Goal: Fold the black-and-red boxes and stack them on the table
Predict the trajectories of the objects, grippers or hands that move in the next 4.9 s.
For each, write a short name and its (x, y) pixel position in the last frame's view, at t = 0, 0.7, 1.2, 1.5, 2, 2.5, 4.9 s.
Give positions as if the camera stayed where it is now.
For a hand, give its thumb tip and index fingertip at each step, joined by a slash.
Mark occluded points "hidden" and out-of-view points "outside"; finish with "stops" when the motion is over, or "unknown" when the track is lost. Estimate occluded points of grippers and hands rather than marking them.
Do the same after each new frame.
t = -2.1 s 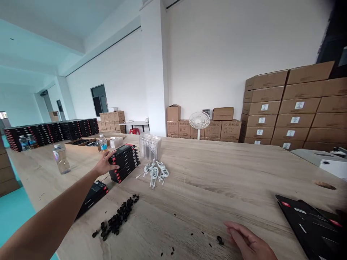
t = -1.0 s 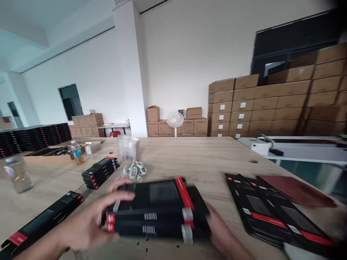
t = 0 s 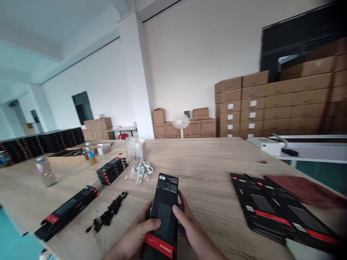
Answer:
first bunch of black-and-red boxes: (163, 215) (58, 190) (65, 194) (67, 193) (68, 193) (69, 195) (66, 198)
second bunch of black-and-red boxes: (112, 169) (112, 169) (112, 169) (112, 169) (112, 169) (112, 169) (171, 210)
left hand: (158, 219)/(160, 196) (56, 188)/(59, 195) (62, 190)/(67, 192) (64, 190)/(70, 192) (74, 196)/(81, 173) (72, 199)/(81, 176) (157, 205)/(170, 183)
right hand: (177, 201)/(180, 190) (190, 195)/(195, 182) (192, 196)/(195, 184) (192, 197)/(194, 186) (192, 197)/(195, 186) (193, 197)/(193, 186) (180, 215)/(171, 199)

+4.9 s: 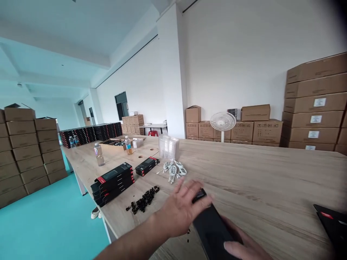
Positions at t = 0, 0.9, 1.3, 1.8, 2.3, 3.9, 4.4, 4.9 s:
second bunch of black-and-red boxes: (213, 227) (134, 173) (111, 169) stops
third bunch of black-and-red boxes: (147, 166) (147, 166) (147, 166) (147, 166) (147, 166) (201, 258) (145, 222) (118, 197)
left hand: (195, 216)/(213, 196) (136, 182)/(135, 159) (108, 174)/(109, 163) (109, 174)/(109, 160) (120, 165)/(117, 151) (190, 258)/(211, 241) (111, 250)/(109, 219) (57, 243)/(56, 229)
right hand: (225, 238)/(211, 214) (221, 225)/(221, 208) (235, 219)/(234, 204) (236, 221)/(235, 205) (235, 221)/(236, 206) unknown

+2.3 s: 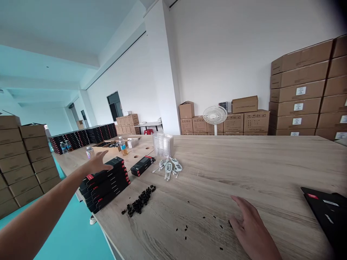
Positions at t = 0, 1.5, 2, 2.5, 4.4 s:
third bunch of black-and-red boxes: (143, 166) (198, 255) (146, 221) (118, 199) (115, 206)
left hand: (114, 166)/(110, 152) (188, 255)/(208, 236) (107, 256)/(104, 224) (47, 256)/(47, 241) (172, 193)/(174, 191)

